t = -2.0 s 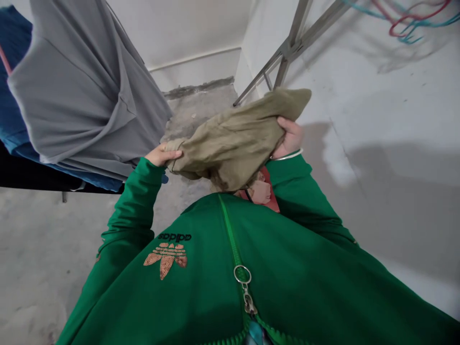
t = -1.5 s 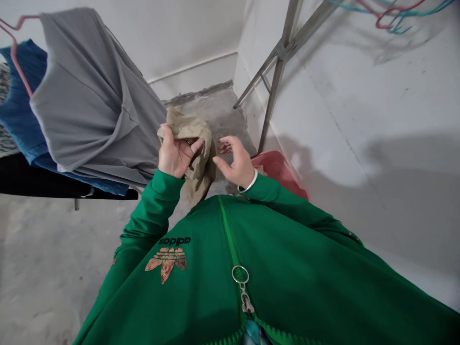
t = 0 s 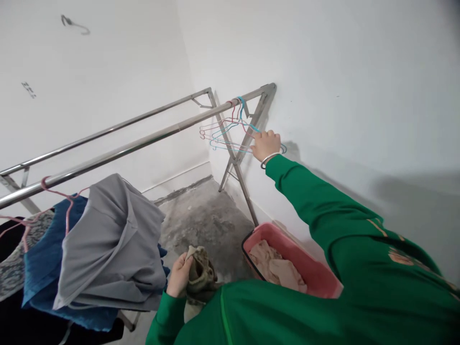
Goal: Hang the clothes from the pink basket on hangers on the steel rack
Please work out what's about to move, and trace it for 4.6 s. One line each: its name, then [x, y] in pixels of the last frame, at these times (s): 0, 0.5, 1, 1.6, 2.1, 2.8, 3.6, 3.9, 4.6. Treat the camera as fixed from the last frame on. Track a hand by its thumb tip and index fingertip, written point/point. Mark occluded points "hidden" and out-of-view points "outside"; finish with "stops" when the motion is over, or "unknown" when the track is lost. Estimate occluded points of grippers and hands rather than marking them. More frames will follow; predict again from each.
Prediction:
olive green shirt: [200, 276] [204, 276] [208, 272] [215, 266] [215, 262] [203, 279] [215, 278] [208, 279] [196, 281]
pink hanger: [234, 130] [228, 128] [222, 176] [215, 240] [212, 238] [231, 250] [219, 257] [212, 252] [202, 251]
left hand: [196, 254]/[195, 257] [198, 258]/[195, 266] [198, 252]/[197, 261] [193, 256]/[198, 254] [189, 262]/[193, 254] [186, 258]/[188, 258] [205, 264]/[209, 261] [194, 261]/[197, 255] [179, 267]/[180, 260]
right hand: [253, 145]/[257, 137] [247, 144]/[246, 147] unknown

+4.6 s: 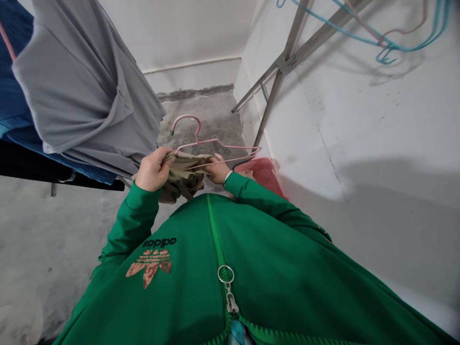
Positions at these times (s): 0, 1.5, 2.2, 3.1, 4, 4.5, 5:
olive green shirt: [185, 175] [192, 171] [192, 168] [208, 169] [198, 166] stops
pink hanger: [203, 150] [178, 156] [183, 154] [206, 147] [214, 143] [204, 143] [208, 143]
left hand: [172, 159]/[174, 154] [157, 163]/[165, 153] [166, 160]/[175, 151] [166, 167]/[170, 162] [143, 152]/[150, 151] [177, 151]/[179, 148] [177, 150]/[179, 148]
right hand: [209, 176]/[202, 171] [243, 166]/[234, 150] [230, 157]/[226, 158] [237, 154]/[235, 157] [245, 151]/[242, 155] [235, 150]/[233, 155] [235, 153]/[234, 153]

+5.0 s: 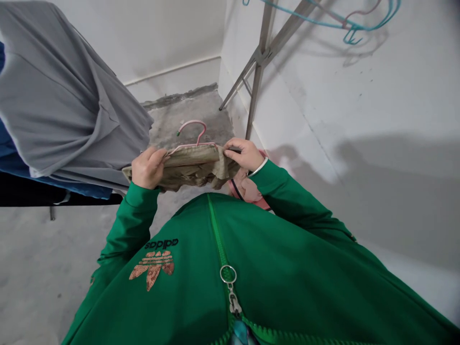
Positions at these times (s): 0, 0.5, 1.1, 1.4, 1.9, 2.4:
olive green shirt: [193, 168] [192, 168] [192, 166] [194, 167] [197, 157] [138, 114]
pink hanger: [196, 146] [195, 144] [192, 141] [195, 145] [174, 109] outside
left hand: [166, 157]/[168, 154] [167, 156]/[168, 154] [160, 156]/[161, 149] [160, 156]/[163, 149] [158, 165]/[149, 150] [156, 187]/[157, 177]
right hand: [224, 151]/[223, 152] [216, 153]/[222, 146] [234, 149]/[231, 138] [235, 154]/[230, 155] [228, 129]/[226, 134] [140, 60]/[144, 72]

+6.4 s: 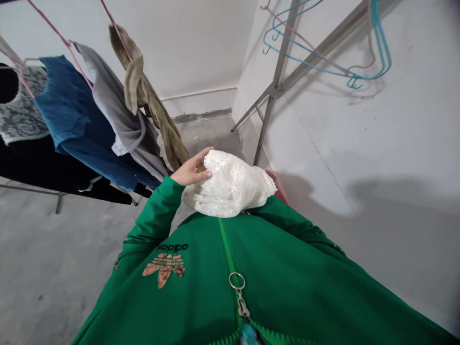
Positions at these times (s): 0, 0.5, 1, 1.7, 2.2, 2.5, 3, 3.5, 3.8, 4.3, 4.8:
white lace garment: [230, 185] [229, 193] [216, 172] [223, 165] [213, 156] [207, 170] [228, 178] [234, 177] [233, 178] [230, 178] [227, 177]
thin pale pinkish-white hanger: [327, 50] [327, 50] [327, 50] [327, 50] [327, 50] [327, 50] [327, 50] outside outside outside [278, 58]
left hand: [213, 176]/[214, 149] [214, 181]/[213, 175] [210, 144]/[208, 146] [193, 162]/[198, 156] [170, 146]/[170, 145] [183, 151]/[180, 156] [223, 164]/[215, 177] [226, 165]/[220, 177] [224, 165]/[218, 177] [224, 166]/[219, 178] [219, 156]/[212, 166]

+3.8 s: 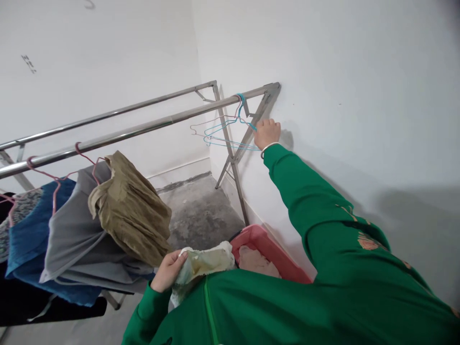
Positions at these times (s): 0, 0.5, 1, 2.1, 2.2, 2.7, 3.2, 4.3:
white lace garment: [205, 263] [202, 263] [198, 262] [179, 253] [178, 255] [178, 258] [189, 262] [184, 260]
thin pale pinkish-white hanger: [226, 129] [224, 127] [205, 173] [202, 240] [198, 243] [200, 248] [196, 250] [184, 236]
left hand: [190, 253]/[192, 262] [191, 253]/[193, 263] [184, 243]/[185, 250] [160, 231]/[161, 230] [159, 231]/[159, 231] [159, 234]/[161, 232] [186, 242]/[187, 240] [162, 242]/[163, 241]
right hand: [255, 131]/[258, 128] [249, 128]/[248, 129] [234, 167]/[234, 173] [218, 236]/[221, 247] [216, 239]/[219, 250] [218, 246]/[220, 258] [205, 246]/[209, 257] [218, 257]/[214, 251]

